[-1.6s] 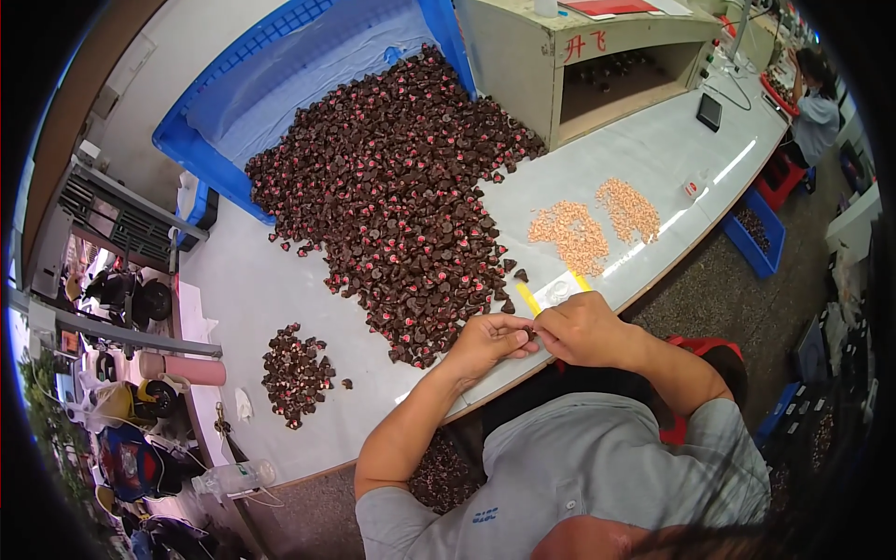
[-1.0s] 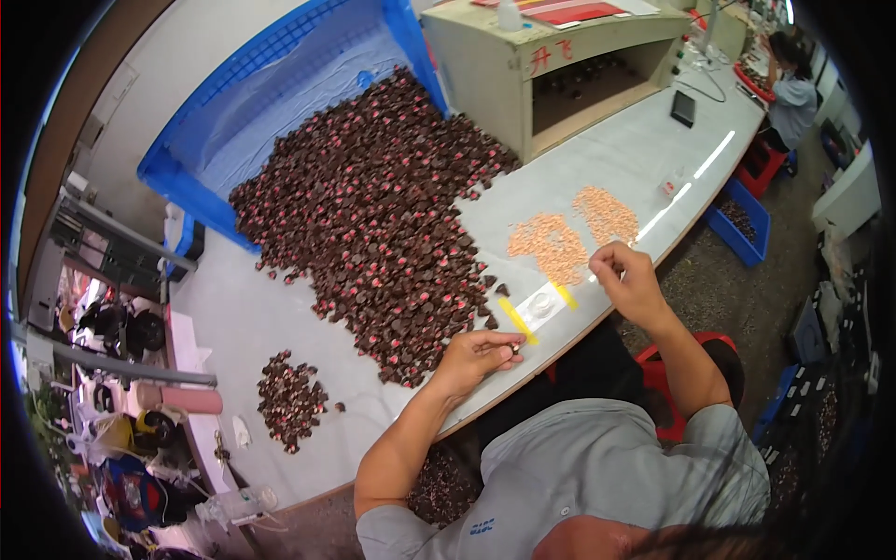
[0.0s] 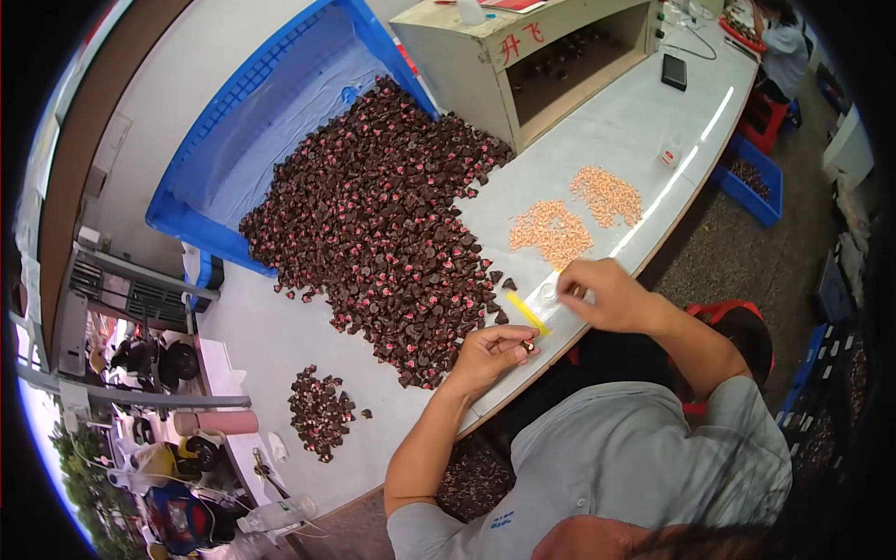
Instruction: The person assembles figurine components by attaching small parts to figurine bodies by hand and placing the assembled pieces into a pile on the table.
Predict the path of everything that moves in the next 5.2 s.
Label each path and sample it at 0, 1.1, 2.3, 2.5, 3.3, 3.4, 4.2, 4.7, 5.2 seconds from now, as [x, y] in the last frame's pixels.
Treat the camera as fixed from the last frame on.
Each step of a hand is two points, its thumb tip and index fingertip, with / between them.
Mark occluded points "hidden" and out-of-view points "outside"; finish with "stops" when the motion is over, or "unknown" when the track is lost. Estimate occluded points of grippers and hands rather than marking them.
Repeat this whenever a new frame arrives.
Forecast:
dark brown figurine body: [529, 346] [536, 351] [533, 344] [530, 347] [514, 346] [507, 339] [304, 404] hidden hidden
left hand: [525, 352]/[531, 334] [532, 349]/[538, 345] [527, 344]/[535, 332] [525, 344]/[533, 334] [508, 346]/[514, 331] [502, 345]/[502, 327] [311, 394]/[292, 388] [408, 389]/[398, 379] [403, 394]/[395, 381]
right hand: [566, 296]/[567, 286] [551, 333]/[550, 328] [537, 337]/[542, 331] [530, 334]/[532, 320] [569, 286]/[571, 278] [578, 280]/[581, 273] [575, 277]/[578, 274] [579, 275]/[581, 271] [593, 266]/[581, 260]

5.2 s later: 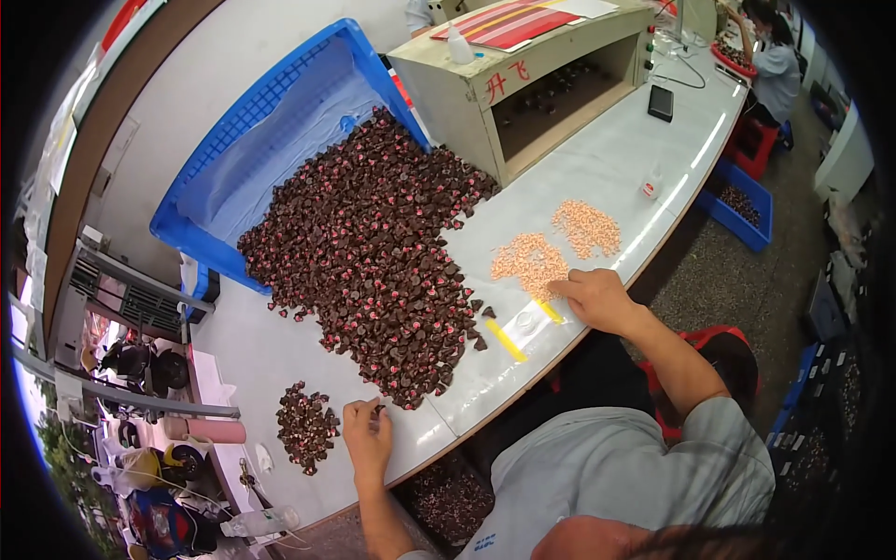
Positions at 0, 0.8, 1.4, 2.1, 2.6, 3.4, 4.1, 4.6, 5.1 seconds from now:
dark brown figurine body: [377, 413] [497, 371] [504, 372] [502, 371] [503, 369] [505, 370] [502, 365] [498, 361] [495, 356]
left hand: [387, 412]/[380, 399] [497, 373]/[505, 363] [505, 378]/[512, 368] [508, 376]/[515, 367] [508, 374]/[515, 365] [506, 376]/[512, 367] [504, 368]/[510, 359] [502, 366]/[508, 356] [499, 358]/[505, 348]
right hand: [572, 294]/[560, 288] [575, 281]/[558, 272] [582, 284]/[562, 273] [551, 278]/[531, 268] [550, 277]/[530, 274] [566, 279]/[546, 275] [555, 282]/[536, 275] [574, 271]/[553, 264] [581, 270]/[564, 263]

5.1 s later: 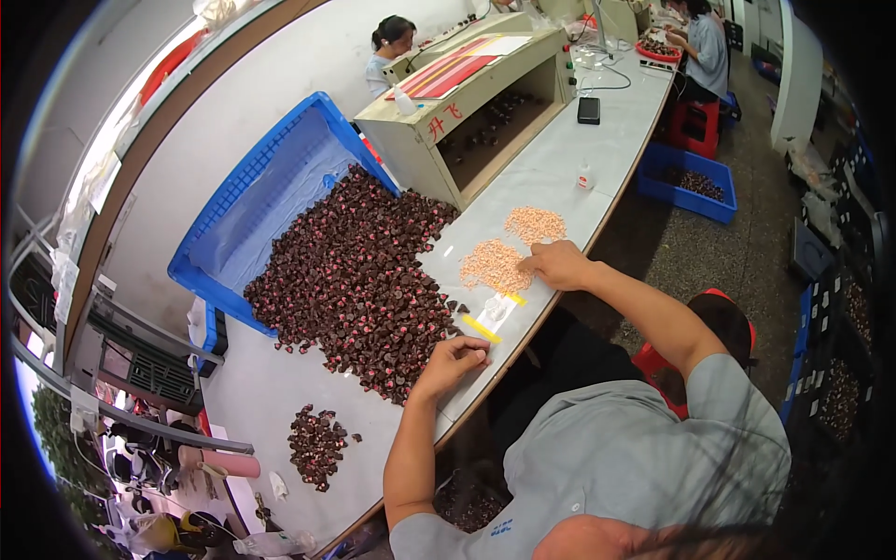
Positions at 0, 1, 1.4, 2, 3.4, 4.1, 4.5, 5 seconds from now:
dark brown figurine body: [479, 353] [484, 359] [490, 364] [500, 366] [498, 354] stops
left hand: [482, 353]/[486, 345] [484, 358]/[489, 350] [489, 361]/[494, 360] [494, 360]/[498, 361] [496, 351]/[503, 345] [491, 351]/[497, 340] stops
right hand: [540, 264]/[525, 262] [533, 287]/[534, 285] [494, 354]/[497, 348] [500, 359]/[502, 353] [514, 301]/[514, 296] [509, 316]/[506, 312] [499, 341]/[497, 335] [498, 340]/[497, 336]

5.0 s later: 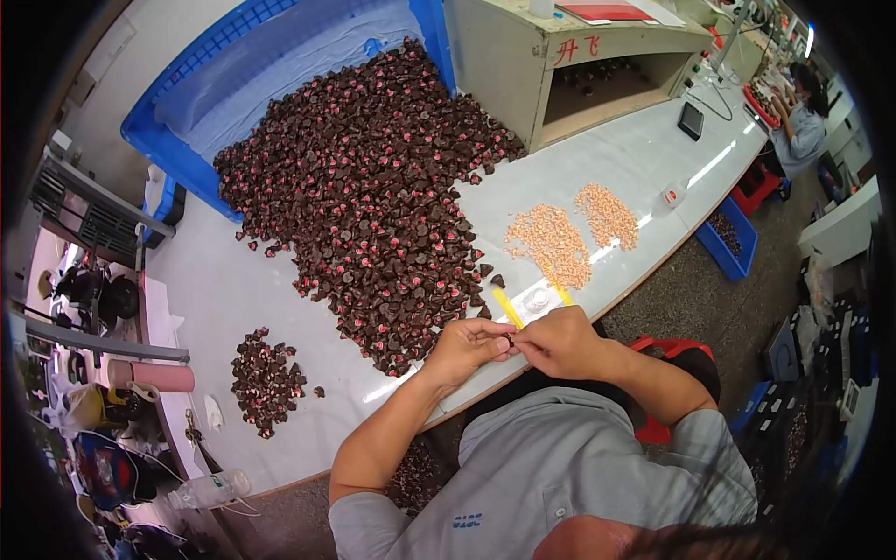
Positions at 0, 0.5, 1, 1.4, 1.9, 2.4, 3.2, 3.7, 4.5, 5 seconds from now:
dark brown figurine body: [510, 342] [506, 345] [512, 346] [513, 349] [513, 350] [515, 347] [512, 341] [511, 341] [478, 328] hidden
left hand: [507, 342]/[513, 330] [504, 346]/[510, 334] [509, 347]/[515, 336] [510, 348]/[514, 343] [511, 347]/[514, 344] [513, 345]/[519, 338] [510, 339]/[517, 333] [507, 339]/[516, 332] [466, 326]/[475, 315] [314, 358]/[303, 342]
right hand: [527, 338]/[529, 333] [625, 249]/[627, 248] [585, 291]/[591, 289] [519, 347]/[523, 341] [524, 343]/[525, 338] [556, 298]/[561, 295] [534, 329]/[537, 324] [521, 337]/[527, 332] [573, 277]/[578, 272] [583, 271]/[588, 270]

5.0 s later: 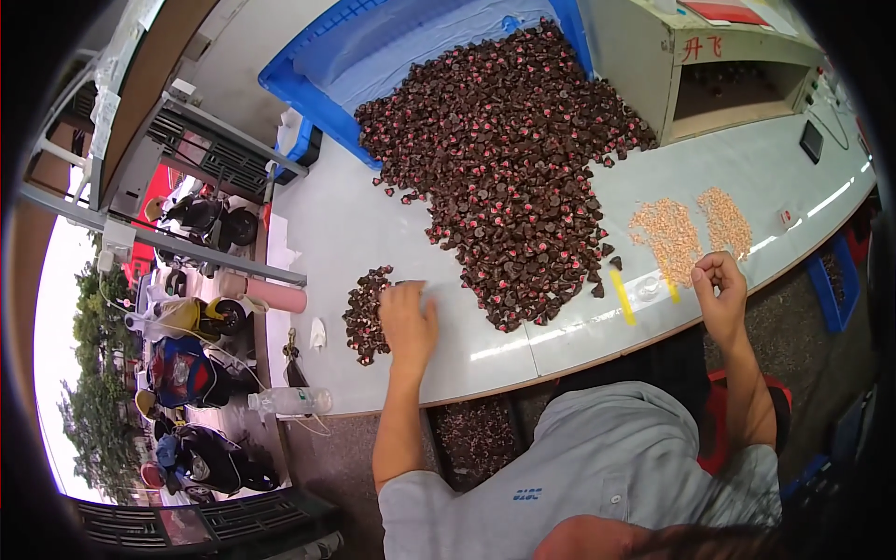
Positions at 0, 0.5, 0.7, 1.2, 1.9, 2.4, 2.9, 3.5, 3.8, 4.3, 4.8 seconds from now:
dark brown figurine body: hidden [472, 311] [477, 306] [509, 311] [608, 337] [621, 340] [620, 330] [621, 330] [625, 325] [624, 320] hidden
left hand: [431, 300]/[424, 284] [469, 324]/[464, 319] [471, 316]/[463, 309] [517, 311]/[517, 296] [615, 338]/[622, 333] [621, 332]/[623, 335] [619, 331]/[621, 325] [622, 331]/[627, 324] [624, 329]/[630, 320] [620, 321]/[630, 314] unknown
right hand: [694, 270]/[699, 271] [697, 273]/[700, 273] [702, 270]/[703, 270] [693, 294]/[694, 288] [663, 316]/[669, 316] [630, 332]/[636, 332] [635, 330]/[637, 323] [647, 322]/[651, 316] [667, 291]/[672, 288] [663, 297]/[666, 294] [635, 320]/[639, 315]

